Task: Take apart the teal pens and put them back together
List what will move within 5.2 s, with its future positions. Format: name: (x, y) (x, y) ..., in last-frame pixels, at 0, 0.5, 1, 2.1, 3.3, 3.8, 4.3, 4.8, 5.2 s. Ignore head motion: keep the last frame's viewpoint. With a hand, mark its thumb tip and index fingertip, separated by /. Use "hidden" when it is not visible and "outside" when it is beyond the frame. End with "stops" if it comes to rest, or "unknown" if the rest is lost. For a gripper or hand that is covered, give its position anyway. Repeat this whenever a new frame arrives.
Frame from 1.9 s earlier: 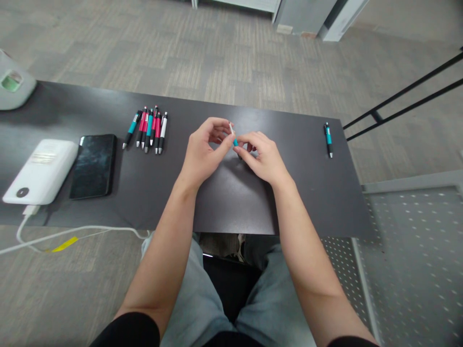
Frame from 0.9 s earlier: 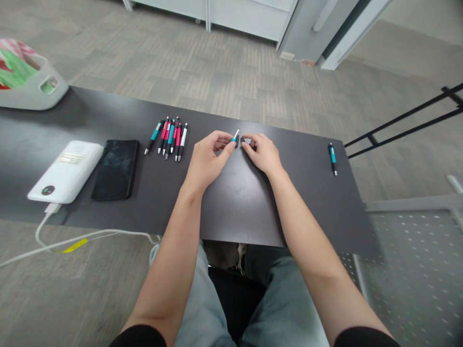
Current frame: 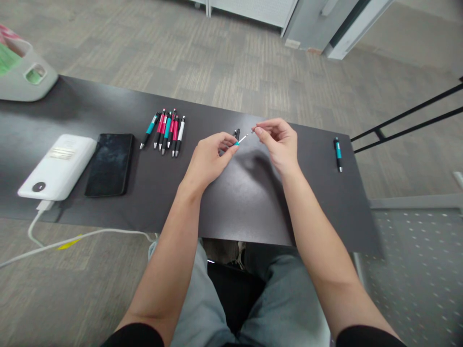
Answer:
black pen grip: (238, 134) (238, 134) (238, 134) (264, 121) (243, 138) (245, 141) stops
small pen spring: (252, 130) (246, 136) (235, 131) (239, 129) hidden hidden hidden hidden hidden
right hand: (250, 127)/(255, 127) (240, 133)/(248, 131) (236, 139)/(243, 129) (268, 112)/(253, 118) (243, 131)/(252, 134) (243, 133)/(257, 141) (250, 130)/(257, 148) (250, 133)/(258, 149) (248, 134)/(259, 150)

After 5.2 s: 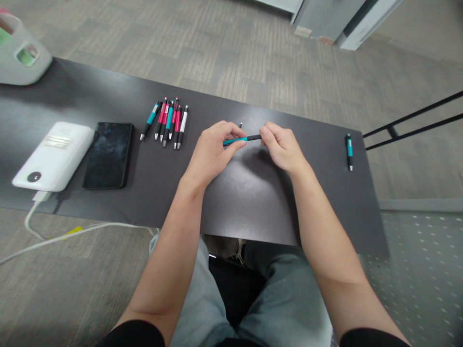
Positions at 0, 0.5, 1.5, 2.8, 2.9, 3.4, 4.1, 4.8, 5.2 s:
teal pen: (239, 140) (240, 139) (240, 137) (242, 137) (240, 136) (223, 124) (233, 135) (236, 137) (237, 138)
black pen grip: (254, 138) (256, 137) (255, 134) (253, 134) (251, 133) (232, 117) (243, 131) (247, 135) (248, 136)
silver pen tip: (241, 124) (241, 124) (241, 124) (241, 124) (241, 124) (241, 129) (253, 129) (257, 134) (257, 135)
left hand: (245, 143)/(245, 143) (245, 143)/(245, 141) (242, 139)/(245, 139) (240, 139)/(244, 141) (237, 138)/(240, 139) (220, 128)/(223, 127) (229, 138)/(233, 139) (232, 141)/(237, 139) (234, 142)/(237, 140)
right hand: (256, 126)/(267, 145) (260, 124)/(268, 146) (257, 121)/(266, 142) (251, 126)/(260, 140) (250, 126)/(259, 140) (242, 133)/(237, 126) (246, 128)/(252, 129) (248, 128)/(258, 139) (250, 128)/(261, 143)

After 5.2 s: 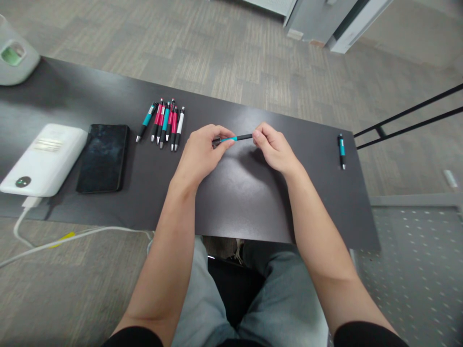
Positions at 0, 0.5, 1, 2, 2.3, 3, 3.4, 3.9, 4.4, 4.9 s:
teal pen: (234, 139) (236, 139) (236, 137) (241, 133) (230, 125) (269, 132) (295, 122) (338, 150) (340, 149) (332, 151)
black pen grip: (245, 137) (247, 136) (246, 134) (247, 129) (216, 113) (265, 147) (283, 133) (314, 148) (340, 161) (333, 160)
silver pen tip: (254, 136) (256, 135) (255, 132) (217, 111) (204, 103) (263, 156) (276, 141) (312, 156) (342, 168) (335, 167)
left hand: (231, 142)/(235, 141) (234, 143)/(237, 143) (237, 141)/(238, 144) (243, 134)/(241, 137) (237, 117)/(230, 121) (239, 133)/(233, 138) (237, 137)/(234, 141) (243, 142)/(235, 143) stops
right hand: (247, 129)/(257, 143) (248, 124)/(260, 142) (247, 120)/(259, 140) (244, 121)/(251, 138) (231, 140)/(240, 140) (270, 105)/(272, 109) (311, 98)/(310, 98) (332, 151)/(338, 154) (347, 135)/(348, 131) (328, 141)/(332, 136)

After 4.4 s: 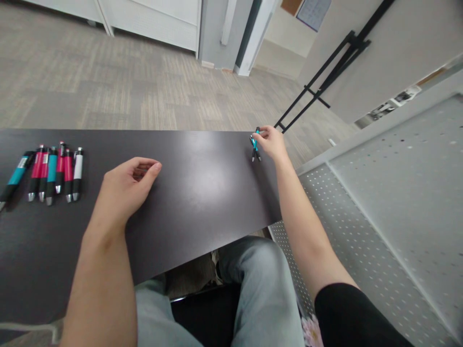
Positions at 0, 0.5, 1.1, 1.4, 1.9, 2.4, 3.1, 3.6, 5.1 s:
left hand: (162, 166)/(158, 168) (159, 164)/(156, 166) (160, 164)/(157, 167) (162, 165)/(158, 168) (162, 164)/(158, 168) (162, 165)/(158, 169) (163, 166)/(159, 168) (162, 166)/(159, 169) (57, 168)/(58, 164)
right hand: (253, 134)/(254, 131) (247, 141)/(248, 137) (253, 147)/(253, 148) (250, 146)/(253, 147) (246, 146)/(250, 149) (245, 147)/(248, 151) (251, 147)/(252, 148) (254, 145)/(250, 144) (255, 144)/(259, 146)

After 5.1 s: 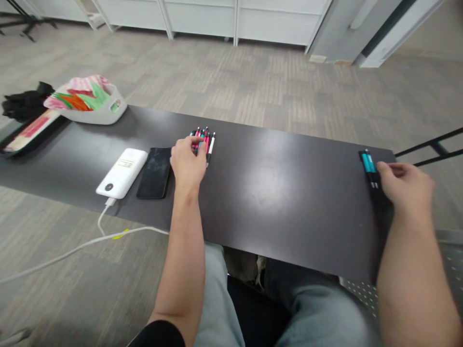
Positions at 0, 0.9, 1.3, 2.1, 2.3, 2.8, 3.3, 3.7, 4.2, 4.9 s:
teal pen: hidden (213, 122) (274, 160) (282, 158) (285, 162) (281, 159) (288, 158) (285, 161) (282, 169) (282, 164)
black pen grip: hidden (204, 130) (226, 137) (277, 152) (278, 153) (275, 154) (282, 152) (276, 156) (278, 155) (274, 151)
left hand: (204, 145)/(204, 142) (204, 131)/(203, 137) (275, 151)/(263, 149) (278, 133)/(273, 143) (279, 136)/(274, 143) (280, 142)/(270, 149) (247, 154)/(250, 153) (248, 163)/(249, 162) (291, 151)/(285, 146) (292, 143)/(276, 150)
right hand: (378, 166)/(386, 171) (380, 149)/(385, 158) (270, 169)/(272, 162) (272, 158)/(274, 169) (270, 160)/(277, 164) (275, 160)/(275, 163) (280, 158)/(281, 159) (277, 160)/(279, 163) (279, 155)/(273, 174) (268, 161)/(270, 162)

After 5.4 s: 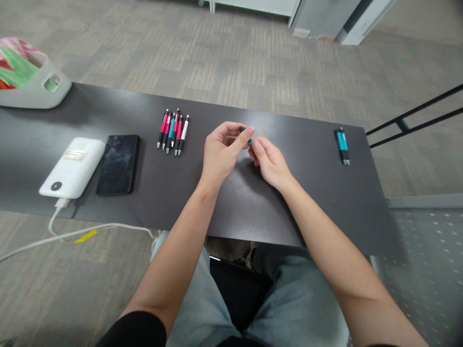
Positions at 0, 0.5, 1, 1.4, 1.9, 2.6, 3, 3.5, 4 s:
teal pen: (250, 143) (253, 144) (254, 143) (257, 146) (260, 143) (264, 142) (264, 142) (264, 147) (263, 149)
black pen grip: (243, 131) (243, 130) (244, 130) (242, 132) (219, 126) (228, 132) (231, 142) (230, 148) (227, 147)
left hand: (264, 121)/(247, 131) (263, 122)/(247, 131) (265, 122)/(249, 132) (256, 117)/(241, 127) (225, 106)/(216, 109) (238, 146)/(235, 126) (233, 156)/(233, 138) (237, 157)/(233, 144) (233, 158)/(228, 142)
right hand: (245, 141)/(245, 149) (240, 147)/(248, 145) (244, 145)/(248, 143) (241, 148)/(251, 143) (249, 139)/(251, 146) (252, 138)/(256, 145) (252, 139)/(256, 146) (245, 146)/(252, 149) (243, 150)/(250, 151)

